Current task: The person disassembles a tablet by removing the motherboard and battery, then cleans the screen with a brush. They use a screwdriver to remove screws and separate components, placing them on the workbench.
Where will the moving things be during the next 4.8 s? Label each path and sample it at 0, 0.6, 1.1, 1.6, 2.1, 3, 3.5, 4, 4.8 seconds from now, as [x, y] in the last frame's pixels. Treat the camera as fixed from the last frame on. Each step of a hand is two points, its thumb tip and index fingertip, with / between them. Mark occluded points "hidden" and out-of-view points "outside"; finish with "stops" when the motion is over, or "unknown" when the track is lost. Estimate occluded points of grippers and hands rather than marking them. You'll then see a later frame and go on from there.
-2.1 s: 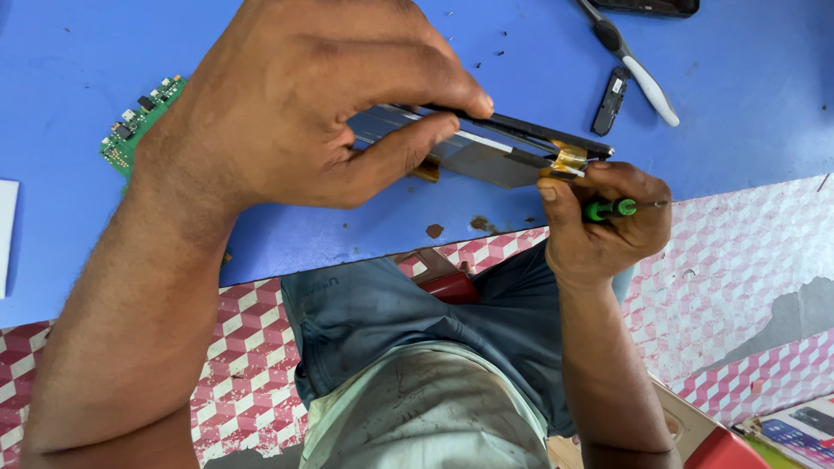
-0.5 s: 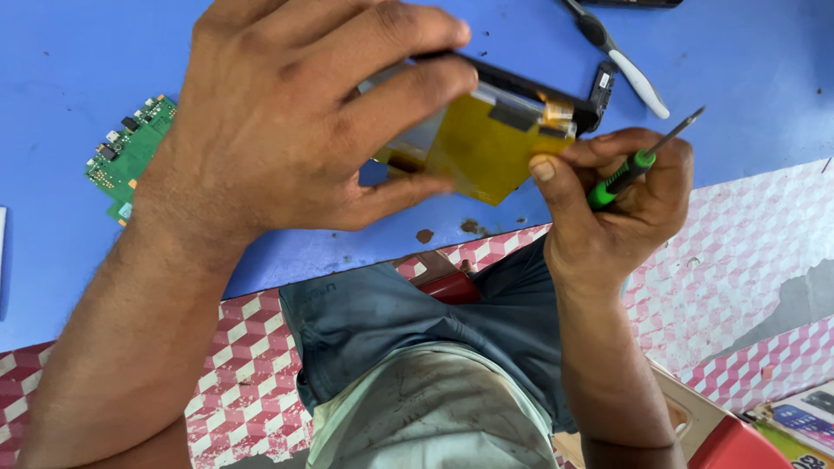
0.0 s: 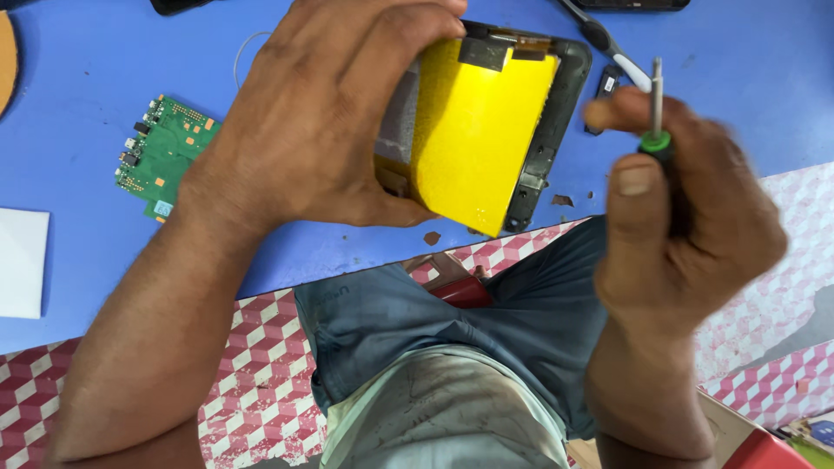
LCD panel with yellow-taped silver back: [430, 128] [417, 163] [425, 183] [411, 181] [411, 163] [405, 153] [380, 145] [386, 134] [375, 128]
black tablet frame with touch glass: [554, 117] [518, 183] [489, 241] [438, 248] [429, 219] [415, 220] [385, 218] [380, 204] [375, 195]
green and black screwdriver: [659, 154] [779, 265] [749, 181] [668, 225] [646, 232] [635, 152] [556, 162] [569, 169] [571, 123]
left hand: [424, 196]/[433, 40] [389, 270]/[461, 62] [389, 284]/[466, 104] [393, 264]/[456, 117] [426, 223]/[449, 71] [407, 217]/outside [406, 209]/outside [416, 200]/outside [381, 196]/[404, 63]
right hand: [626, 149]/[633, 112] [820, 264]/[775, 164] [730, 212]/[686, 150] [581, 209]/[594, 158] [576, 229]/[591, 161] [579, 155]/[543, 112] [503, 182]/[510, 110] [507, 180]/[525, 128] [521, 142]/[519, 97]

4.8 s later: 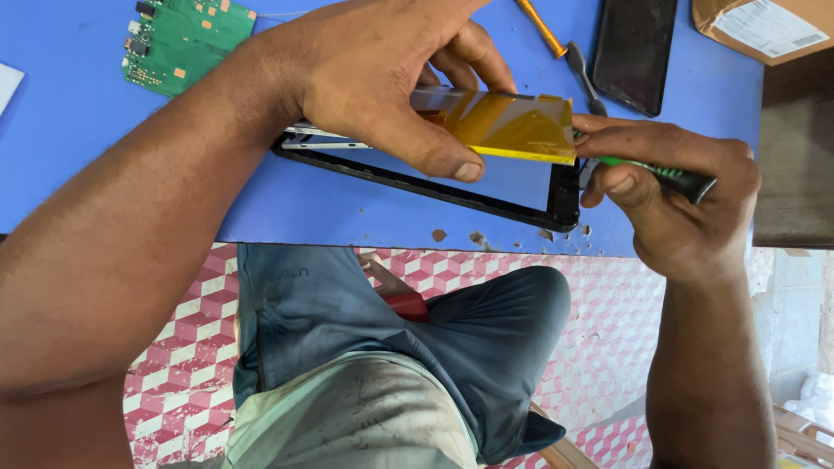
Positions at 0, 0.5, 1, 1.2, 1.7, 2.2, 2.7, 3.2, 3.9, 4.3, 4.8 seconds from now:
LCD panel with yellow-taped silver back: [463, 121] [449, 126] [452, 122] [451, 129] [443, 143] [438, 151] [427, 148] [434, 132] [402, 69] [418, 70] [476, 115]
black tablet frame with touch glass: [437, 182] [414, 186] [443, 193] [440, 200] [442, 210] [432, 225] [424, 223] [404, 201] [398, 71] [418, 75] [535, 103]
green and black screwdriver: [645, 172] [604, 199] [640, 144] [686, 161] [588, 150] [591, 156] [685, 155] [710, 174] [732, 191] [545, 184] [536, 184]
left hand: [461, 184]/[498, 75] [445, 190]/outside [449, 187]/[523, 64] [447, 195]/[513, 55] [427, 216]/[510, 79] [431, 221]/[508, 43] [422, 215]/[521, 24] [421, 195]/[492, 72] outside outside [534, 52]/outside
right hand: [614, 174]/[590, 139] [540, 199]/[553, 158] [586, 153]/[590, 115] [655, 168]/[656, 127] [591, 164]/[607, 153] [610, 160]/[618, 160] [591, 155]/[578, 150] [537, 187]/[507, 192] [807, 187]/[743, 181] [543, 146]/[527, 141] [485, 221]/[533, 124]

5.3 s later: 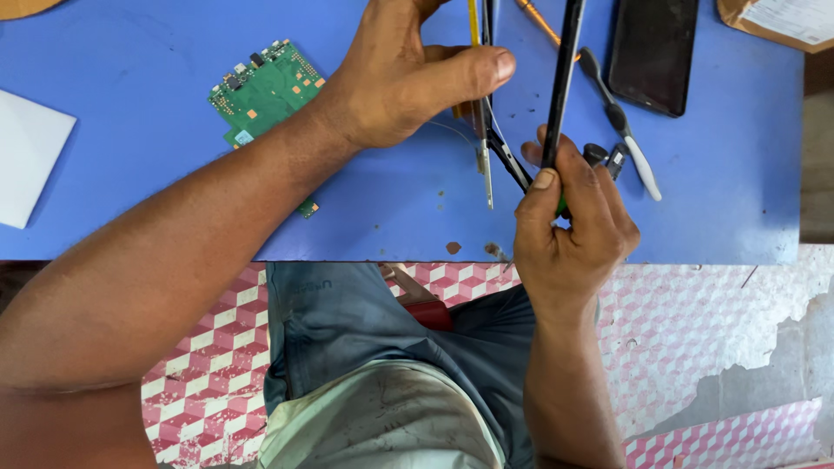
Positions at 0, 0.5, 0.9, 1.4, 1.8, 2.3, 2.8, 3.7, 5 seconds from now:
LCD panel with yellow-taped silver back: [480, 65] [499, 71] [513, 75] [486, 111] [492, 103] [493, 102] [564, 91] [552, 137] [515, 75]
black tablet frame with touch glass: [560, 78] [557, 61] [592, 69] [527, 67] [531, 70] [532, 64] [468, 91] [492, 132] [473, 115]
green and black screwdriver: [566, 198] [572, 179] [585, 178] [606, 155] [610, 151] [619, 150] [569, 219] [573, 243] [730, 158]
green circuit board: [266, 94] [266, 94] [266, 94] [266, 94] [266, 94] [266, 94] [266, 94] [368, 215] [386, 207]
left hand: [504, 62]/outside [522, 124]/outside [516, 135]/outside [487, 36]/outside [449, 19]/outside outside outside [500, 99]/outside [456, 103]/[492, 40]
right hand: [552, 166]/[556, 135] [538, 145]/[569, 110] [564, 129]/[578, 114] [544, 140]/[564, 124] [542, 140]/[564, 123] [550, 137]/[570, 121] [608, 129]/[583, 129] [564, 155]/[558, 130] [774, 154]/outside

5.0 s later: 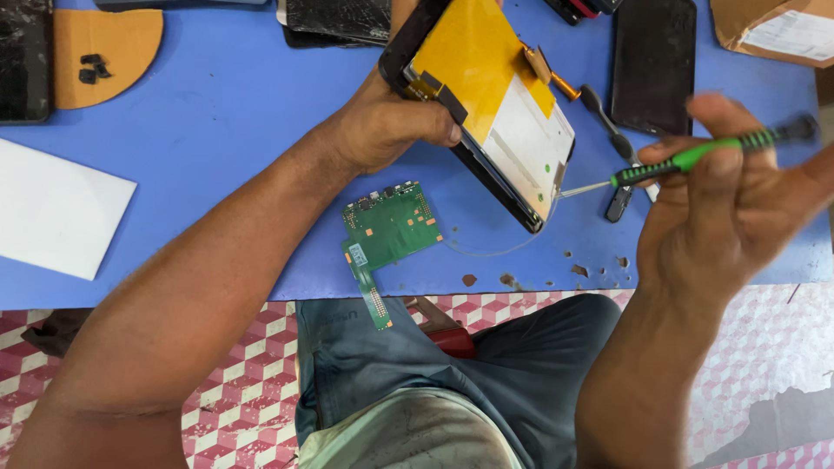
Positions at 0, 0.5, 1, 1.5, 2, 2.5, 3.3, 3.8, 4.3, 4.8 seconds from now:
LCD panel with yellow-taped silver back: [495, 107] [504, 104] [504, 109] [506, 110] [503, 110] [504, 111] [496, 124] [494, 125] [490, 124] [504, 132]
black tablet frame with touch glass: [463, 143] [464, 152] [465, 160] [467, 161] [467, 161] [470, 166] [461, 172] [461, 173] [456, 173] [460, 163]
green and black screwdriver: [691, 158] [598, 227] [590, 222] [588, 228] [589, 230] [589, 226] [581, 223] [570, 221] [557, 208] [572, 295]
left hand: [446, 134]/[473, 80] [456, 155]/[461, 10] [456, 160]/[459, 32] [457, 161]/[462, 31] [455, 162]/[452, 8] [457, 162]/[453, 11] [446, 168]/[451, 27] [446, 169]/[451, 32] [444, 166]/[447, 38] [463, 176]/[455, 32]
right hand: [722, 150]/outside [602, 241]/[640, 223] [598, 237]/[630, 218] [591, 245]/[629, 228] [595, 248]/[630, 231] [601, 234]/[629, 214] [592, 231]/[618, 216] [580, 228]/[605, 214] [561, 212]/[563, 198] [561, 295]/[553, 266]

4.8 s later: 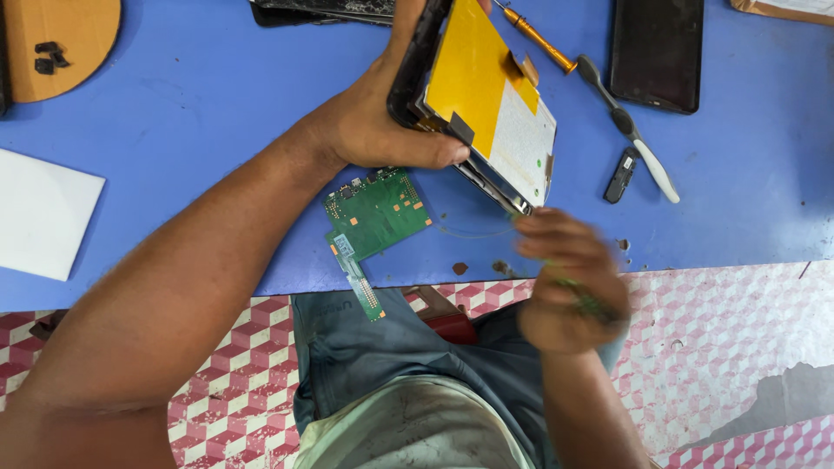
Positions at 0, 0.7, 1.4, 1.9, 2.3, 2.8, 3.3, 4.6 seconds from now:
LCD panel with yellow-taped silver back: [498, 104] [492, 88] [508, 81] [510, 82] [518, 74] [497, 47] [494, 36] [483, 60]
black tablet frame with touch glass: [450, 141] [428, 89] [454, 81] [456, 78] [464, 71] [449, 56] [452, 48] [442, 102]
green and black screwdriver: [573, 287] [534, 209] [551, 197] [545, 198] [548, 185] [506, 165] [523, 155] [586, 213]
left hand: [453, 155]/outside [453, 154]/outside [469, 157]/outside [460, 135]/outside [477, 137]/outside [482, 115]/outside [488, 81]/outside [415, 67]/[434, 33]
right hand: [561, 287]/[552, 254] [493, 159]/[509, 137] [529, 135]/[544, 133] [527, 137]/[541, 135] [499, 134]/[538, 98] [499, 110]/[514, 78] [513, 99]/[524, 68] [591, 217]/[576, 184]

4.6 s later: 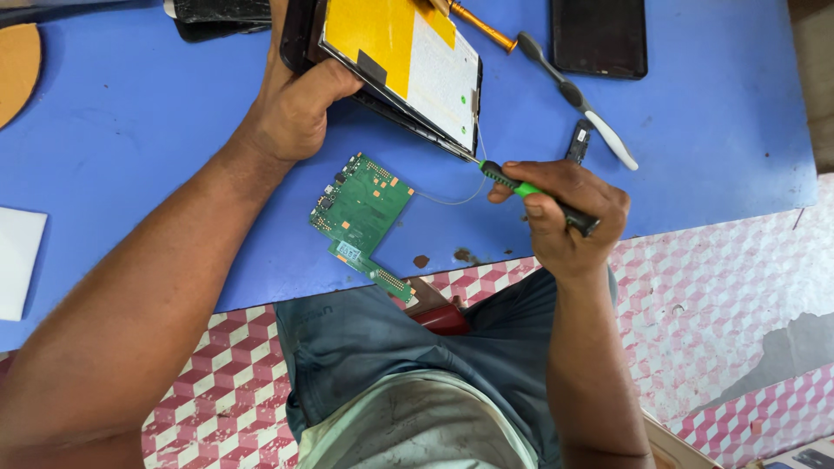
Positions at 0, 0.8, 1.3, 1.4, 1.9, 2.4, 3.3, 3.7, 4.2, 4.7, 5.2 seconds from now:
LCD panel with yellow-taped silver back: [410, 55] [400, 52] [402, 42] [413, 51] [409, 47] [404, 40] outside outside [394, 11] [428, 28] [422, 17]
green and black screwdriver: [528, 191] [462, 177] [488, 195] [465, 131] [542, 170] [526, 76] outside [527, 31] [536, 40] [549, 26] [539, 35]
green circuit board: [361, 208] [361, 208] [361, 208] [361, 208] [361, 208] [368, 212] [411, 177] stops
left hand: [345, 71]/[356, 35] [363, 82]/outside [367, 90]/outside [379, 95]/outside [373, 88]/outside [387, 110]/outside outside outside outside [372, 41]/[396, 34] [351, 16]/[378, 2]
right hand: [529, 195]/[518, 164] [455, 201]/[458, 171] [461, 176]/[462, 130] [466, 178]/[464, 127] [507, 184]/[504, 163] [496, 95]/[494, 77] outside [495, 38]/[493, 16] [491, 37]/[487, 34] [501, 17]/[502, 21] [497, 33]/[492, 26]

